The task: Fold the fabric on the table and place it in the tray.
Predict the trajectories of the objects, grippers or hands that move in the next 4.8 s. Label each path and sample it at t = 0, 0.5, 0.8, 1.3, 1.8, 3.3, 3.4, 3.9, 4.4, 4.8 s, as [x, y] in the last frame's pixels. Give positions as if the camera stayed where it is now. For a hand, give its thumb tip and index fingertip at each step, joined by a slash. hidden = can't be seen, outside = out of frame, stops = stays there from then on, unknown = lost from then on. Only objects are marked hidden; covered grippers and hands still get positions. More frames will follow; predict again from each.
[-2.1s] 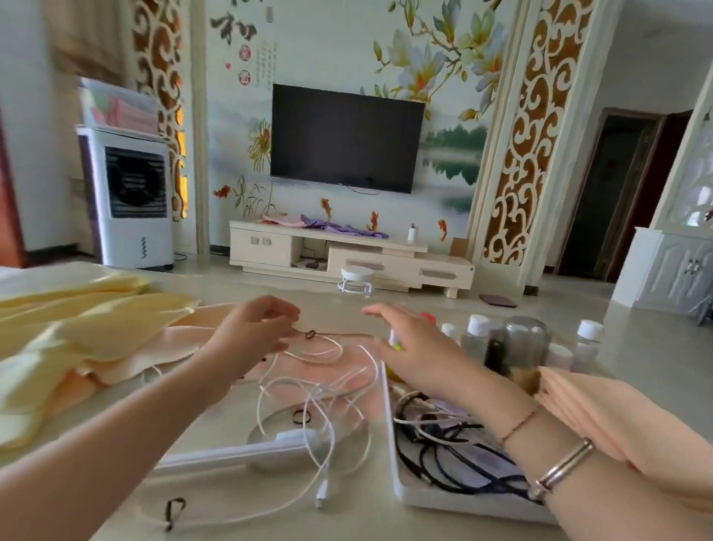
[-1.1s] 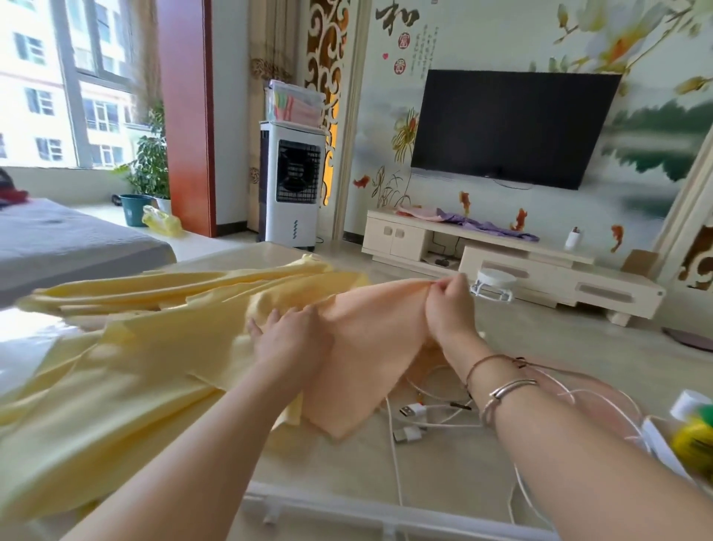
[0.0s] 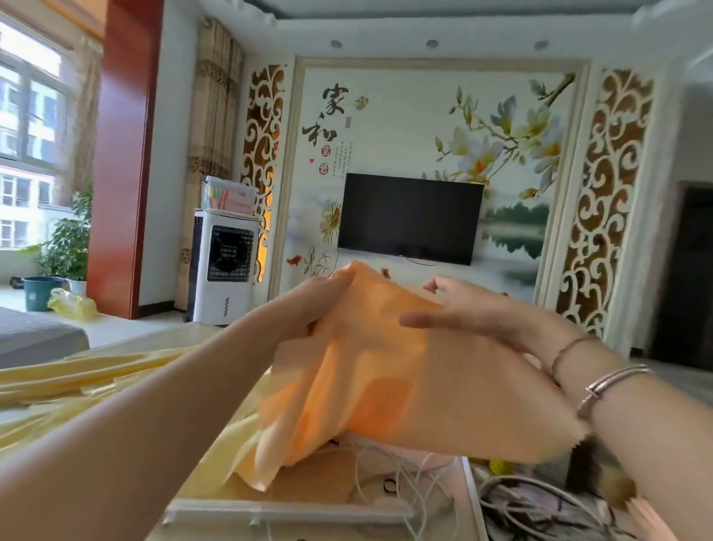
peach fabric: [384, 379] [333, 414] [334, 270] [284, 326] [279, 415] [289, 444] [280, 443] [272, 449] [276, 448] [282, 449]
left hand: [361, 273]/[360, 303] [276, 358]/[255, 382] [296, 238]/[311, 226] unknown
right hand: [395, 321]/[413, 306] [409, 381]/[400, 386] [372, 236]/[374, 220] [393, 334]/[366, 315] [377, 397]/[387, 420] [356, 408]/[357, 397] [332, 410]/[340, 403] [252, 419]/[260, 423] [263, 407]/[265, 410] [248, 407]/[252, 397]

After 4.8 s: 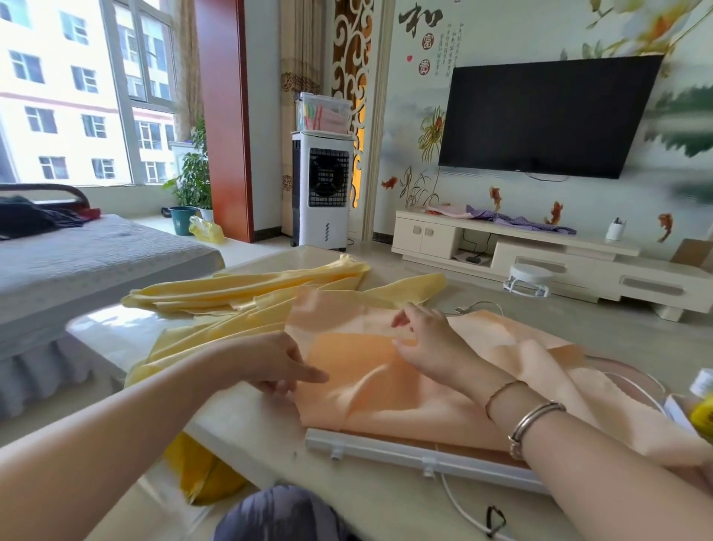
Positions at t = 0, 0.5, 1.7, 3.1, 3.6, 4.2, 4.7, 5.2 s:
peach fabric: [446, 390] [460, 382] [383, 368] [420, 342] [429, 345] [398, 378] [412, 372] [380, 371]
left hand: [331, 373]/[302, 376] [310, 343]/[315, 349] [294, 290]/[289, 276] unknown
right hand: [392, 336]/[394, 325] [372, 379]/[374, 360] [414, 317]/[416, 317] [528, 387]/[512, 379] [576, 365]/[579, 378] [543, 339]/[545, 353] [535, 355]/[563, 331] [565, 378]/[585, 379]

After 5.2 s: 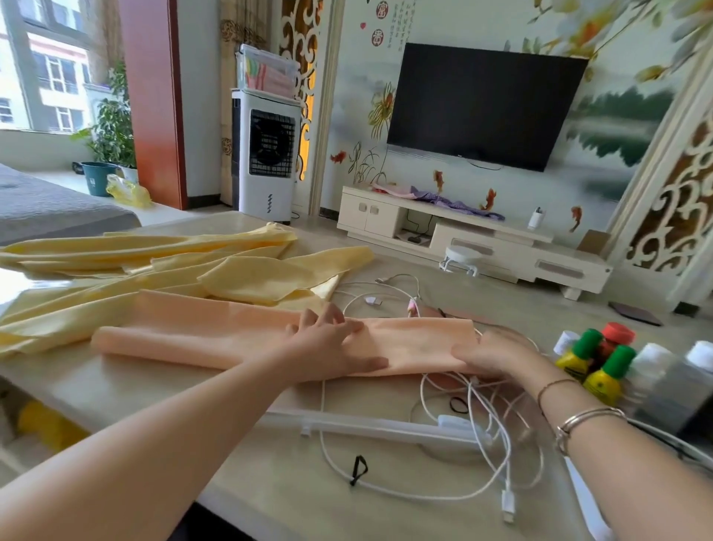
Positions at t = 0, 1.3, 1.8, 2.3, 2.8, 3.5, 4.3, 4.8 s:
peach fabric: [284, 337] [258, 335] [255, 339] [229, 331] [231, 331] [303, 337] [314, 332] [415, 271]
left hand: [388, 362]/[367, 325] [289, 329]/[279, 320] [269, 319]/[270, 305] [141, 307]/[124, 304] [158, 323]/[125, 316] [310, 270]/[319, 278] [332, 359]/[363, 348] [374, 306]/[396, 266]
right hand: [454, 342]/[473, 343] [316, 315]/[310, 306] [290, 339]/[309, 310] [248, 349]/[273, 313] [246, 350]/[270, 312] [379, 282]/[356, 299] [366, 326]/[390, 318] [419, 255]/[424, 249]

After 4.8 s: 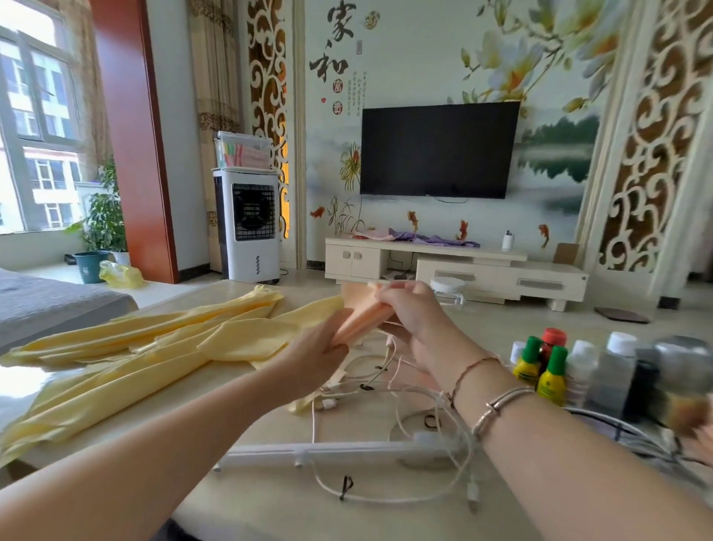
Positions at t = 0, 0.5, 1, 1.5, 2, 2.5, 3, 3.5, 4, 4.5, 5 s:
peach fabric: [362, 312] outside outside outside outside stops
yellow fabric: [267, 338] [267, 338] [267, 338] [267, 338] [267, 338] [267, 338] [297, 356] [369, 376] [379, 418] [371, 394] [343, 308]
left hand: [346, 345]/[360, 309] [660, 329]/[670, 327] outside [707, 390]/[694, 390] [419, 333]/[425, 338] [185, 368]/[191, 356] [265, 371]/[265, 333] [356, 373]/[336, 357] [353, 423]/[351, 392] [297, 359]/[298, 340] [283, 258]/[299, 249]
right hand: [375, 298]/[378, 292] outside/[696, 343] outside outside [494, 341]/[477, 313] [278, 362]/[274, 347] [288, 338]/[294, 341] [383, 314]/[383, 332] [446, 408]/[436, 419] [462, 377]/[438, 354] [414, 248]/[396, 240]

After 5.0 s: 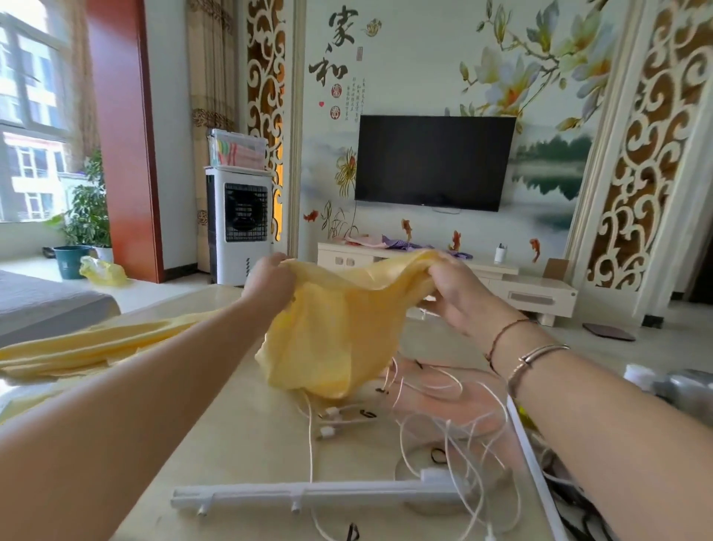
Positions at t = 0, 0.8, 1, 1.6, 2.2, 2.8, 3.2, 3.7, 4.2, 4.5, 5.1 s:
yellow fabric: [340, 323] [325, 389] [327, 392] [344, 424] [334, 414] [326, 404] [336, 395] [328, 389] [314, 404] [310, 403] [296, 403]
left hand: [283, 273]/[300, 264] [212, 433]/[226, 397] [209, 427]/[207, 411] [218, 430]/[217, 413] [234, 360]/[239, 354] [269, 379]/[273, 363] [279, 442]/[293, 419] [231, 394]/[253, 397] [213, 377]/[214, 378] [216, 377]/[216, 368] [351, 394]/[356, 380]
right hand: [423, 268]/[404, 259] [437, 445]/[432, 424] [436, 443]/[447, 435] [441, 439]/[455, 444] [426, 345]/[421, 351] [379, 396]/[378, 380] [399, 431]/[382, 395] [428, 387]/[433, 404] [406, 362]/[409, 368] [403, 364]/[404, 365] [405, 370]/[415, 370]

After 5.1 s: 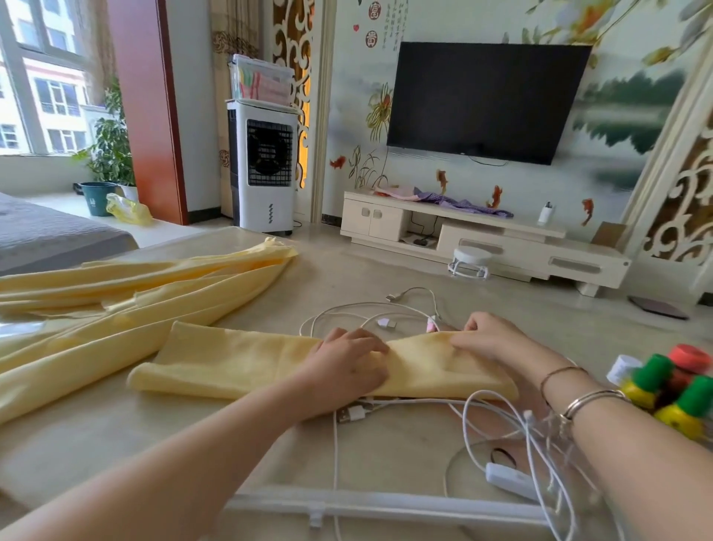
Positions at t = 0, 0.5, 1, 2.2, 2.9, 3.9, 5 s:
yellow fabric: [317, 363] [320, 366] [280, 361] [278, 366] [362, 370] [402, 298] outside
left hand: [387, 366]/[392, 348] [399, 376]/[393, 339] [382, 363]/[380, 367] [210, 335]/[196, 332] [368, 305]/[362, 312] [400, 332]/[416, 263] outside
right hand: [453, 340]/[465, 342] [459, 337]/[461, 337] [351, 307]/[352, 317] [287, 381]/[297, 341] [382, 318]/[387, 330] [398, 275]/[410, 264] outside

